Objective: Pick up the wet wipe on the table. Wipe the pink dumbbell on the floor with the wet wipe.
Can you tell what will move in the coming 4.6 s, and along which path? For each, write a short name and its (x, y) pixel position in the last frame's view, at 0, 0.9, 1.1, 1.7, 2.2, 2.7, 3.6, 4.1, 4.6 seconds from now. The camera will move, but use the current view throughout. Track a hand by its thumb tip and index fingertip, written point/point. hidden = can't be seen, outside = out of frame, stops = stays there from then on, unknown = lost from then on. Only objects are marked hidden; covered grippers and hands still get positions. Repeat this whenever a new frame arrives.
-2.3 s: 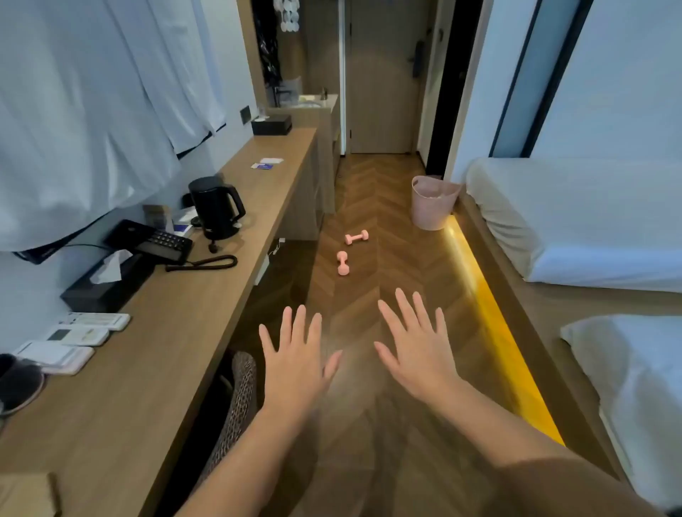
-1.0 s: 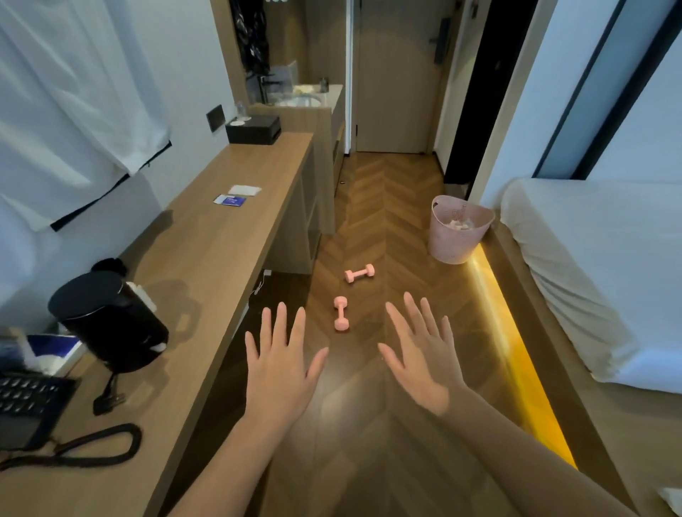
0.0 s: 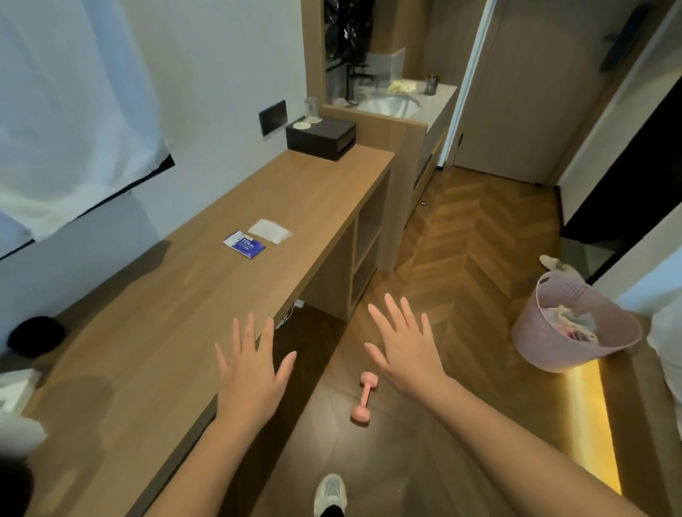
white wet wipe: (270, 231) (270, 231) (270, 231) (264, 235) (295, 231) (352, 261) (384, 361) (374, 365) (373, 335)
pink dumbbell: (364, 398) (364, 398) (364, 398) (364, 398) (364, 398) (364, 398) (364, 398) (362, 399) (367, 381)
left hand: (293, 347)/(267, 313) (294, 253)/(270, 246) (277, 252)/(254, 245) (260, 272)/(242, 262) (261, 263)/(239, 247) (337, 283)/(317, 271) (371, 389)/(359, 384) (368, 389)/(365, 389) (370, 366)/(371, 369)
right hand: (366, 338)/(371, 301) (319, 236)/(308, 221) (296, 235)/(285, 220) (275, 235)/(264, 234) (294, 223)/(290, 225) (350, 252)/(347, 254) (381, 354)/(379, 355) (371, 360)/(371, 362) (375, 331)/(374, 334)

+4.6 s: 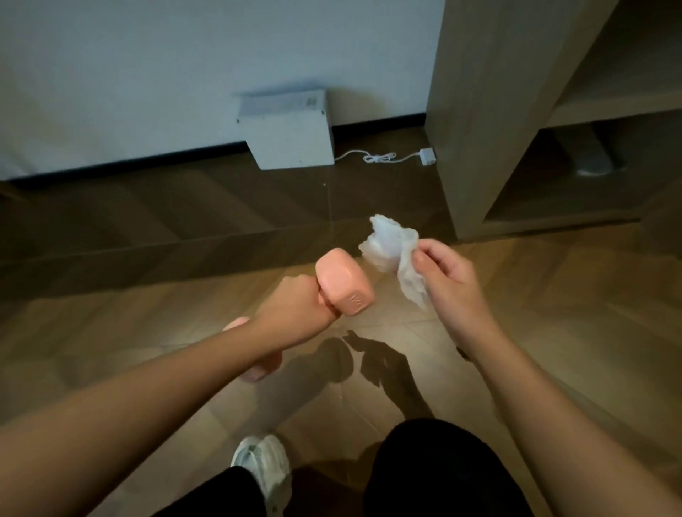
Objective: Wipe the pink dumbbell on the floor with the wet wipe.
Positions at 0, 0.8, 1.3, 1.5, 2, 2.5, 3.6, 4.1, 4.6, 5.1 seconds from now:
white wet wipe: (395, 252) (312, 271) (315, 269) (303, 274) (319, 279) (328, 286) (328, 288) (348, 277) (365, 268) (359, 287)
pink dumbbell: (298, 314) (245, 331) (244, 333) (247, 338) (257, 329) (263, 330) (281, 345) (301, 336) (293, 332) (268, 321)
left hand: (337, 303)/(330, 307) (306, 314)/(298, 315) (297, 314)/(291, 321) (300, 321)/(294, 328) (311, 305)/(307, 305) (315, 308)/(313, 308) (330, 328)/(331, 323) (345, 318)/(338, 319) (332, 304)/(322, 310) (316, 306)/(309, 304)
right hand: (408, 249)/(395, 248) (319, 275)/(303, 233) (318, 279)/(294, 259) (312, 280)/(288, 245) (323, 289)/(300, 250) (330, 294)/(308, 257) (343, 289)/(319, 266) unknown

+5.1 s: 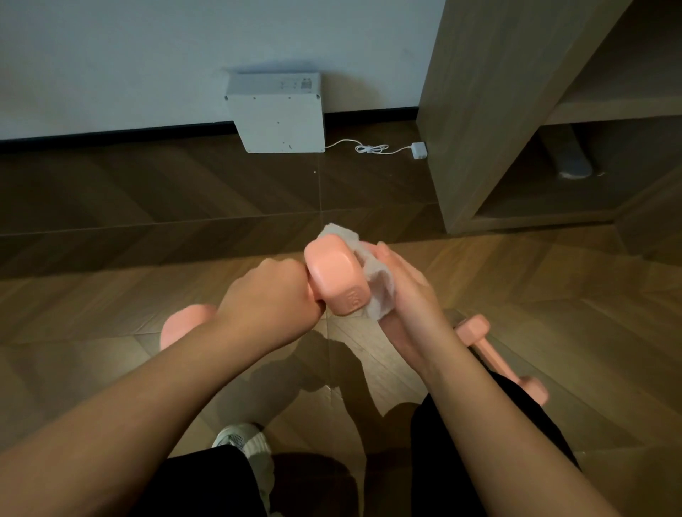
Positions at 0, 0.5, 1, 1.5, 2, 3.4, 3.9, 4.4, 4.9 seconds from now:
white wet wipe: (371, 271) (336, 264) (349, 262) (349, 260) (379, 232) (272, 228) (291, 232) (311, 250) (301, 235)
pink dumbbell: (269, 306) (274, 318) (280, 319) (288, 317) (314, 266) (200, 225) (215, 211) (208, 218) (210, 222)
left hand: (320, 291)/(314, 289) (329, 311)/(324, 305) (333, 311)/(322, 315) (329, 321)/(334, 308) (362, 293)/(347, 308) (200, 160)/(189, 189) (225, 128)/(199, 181) (210, 137)/(182, 181) (201, 141)/(182, 179)
right hand: (372, 242)/(357, 249) (356, 254)/(333, 265) (377, 251)/(343, 260) (375, 253)/(349, 255) (407, 233)/(397, 235) (236, 311)/(270, 211) (266, 304)/(279, 226) (282, 288)/(306, 224) (272, 303)/(303, 221)

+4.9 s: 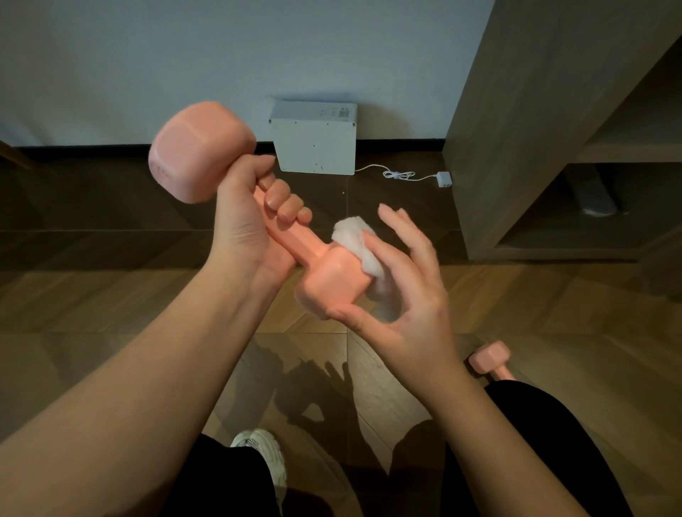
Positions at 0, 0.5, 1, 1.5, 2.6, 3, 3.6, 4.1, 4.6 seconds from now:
white wet wipe: (359, 243) (365, 264) (363, 265) (390, 272) (407, 256) (406, 272) (411, 272) (397, 272) (360, 269)
pink dumbbell: (279, 226) (285, 228) (285, 229) (292, 248) (321, 281) (325, 283) (337, 289) (317, 257) (291, 245)
left hand: (278, 158)/(265, 188) (286, 162)/(276, 191) (282, 165)/(275, 189) (315, 187)/(315, 196) (366, 263)/(370, 246) (388, 234)/(381, 242) (393, 273)/(386, 264) (333, 192)/(329, 211) (295, 188)/(296, 201)
right hand: (330, 300)/(360, 231) (334, 307)/(363, 235) (336, 297)/(358, 229) (408, 264)/(393, 244) (443, 247)/(433, 269) (422, 276)/(408, 273) (428, 271)/(409, 259) (406, 273)/(399, 248) (356, 298)/(362, 249)

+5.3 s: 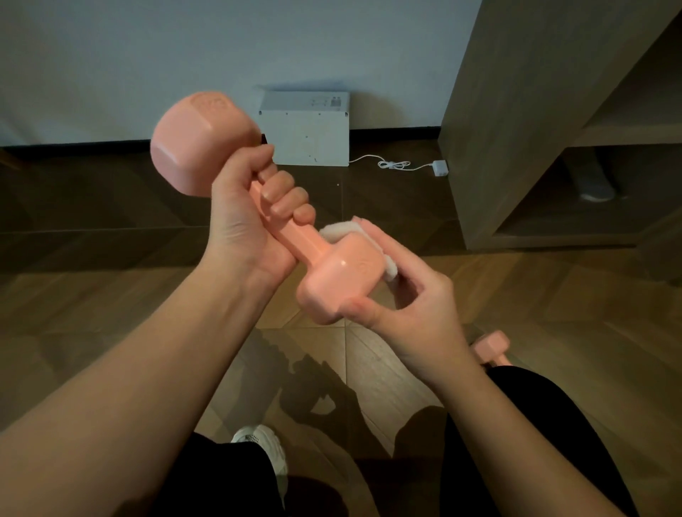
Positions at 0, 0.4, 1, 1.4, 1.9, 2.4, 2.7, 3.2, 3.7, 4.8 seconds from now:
white wet wipe: (362, 237) (369, 256) (364, 264) (370, 260) (379, 269) (392, 266) (383, 268) (375, 266) (375, 268) (383, 256)
pink dumbbell: (283, 222) (279, 228) (270, 236) (278, 234) (282, 224) (285, 227) (286, 231) (282, 235) (285, 235) (286, 230)
left hand: (279, 150)/(264, 183) (276, 160)/(263, 191) (268, 177)/(262, 193) (274, 169)/(273, 187) (279, 146)/(265, 180) (280, 155)/(271, 186) (278, 161)/(273, 185) (277, 172)/(272, 190) (282, 180)/(282, 192) (278, 173)/(271, 194)
right hand: (338, 303)/(356, 228) (343, 296)/(356, 230) (328, 311)/(344, 235) (318, 315)/(351, 226) (340, 303)/(366, 228) (347, 298)/(363, 230) (346, 294)/(368, 225) (326, 321)/(354, 228) (319, 315)/(355, 226) (339, 305)/(377, 225)

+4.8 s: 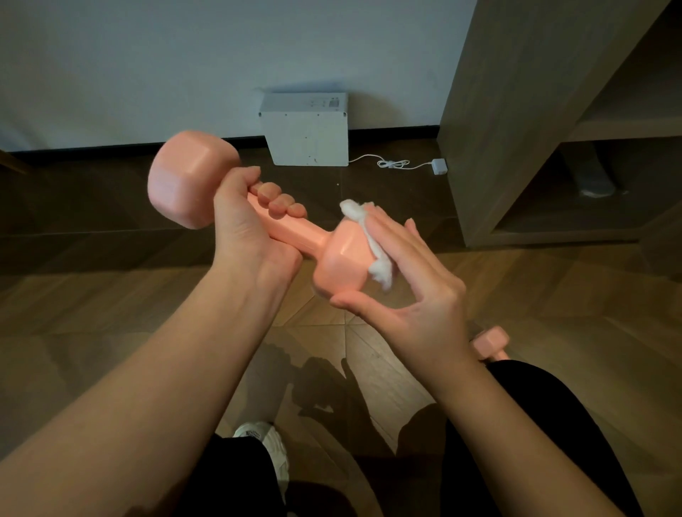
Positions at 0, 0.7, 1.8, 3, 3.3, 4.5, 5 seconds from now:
white wet wipe: (373, 247) (394, 238) (374, 270) (358, 273) (350, 276) (353, 280) (360, 279)
pink dumbbell: (280, 224) (292, 209) (293, 224) (297, 234) (307, 239) (315, 243) (325, 238)
left hand: (272, 169)/(265, 188) (285, 143)/(277, 171) (305, 160)/(289, 185) (321, 169)/(295, 191) (344, 182)/(317, 200) (348, 189)/(325, 206) (359, 187)/(349, 199)
right hand: (331, 295)/(367, 217) (334, 287)/(378, 207) (332, 301)/(341, 241) (327, 331)/(334, 260) (321, 350)/(325, 280) (320, 334)/(344, 282) (326, 334)/(355, 285)

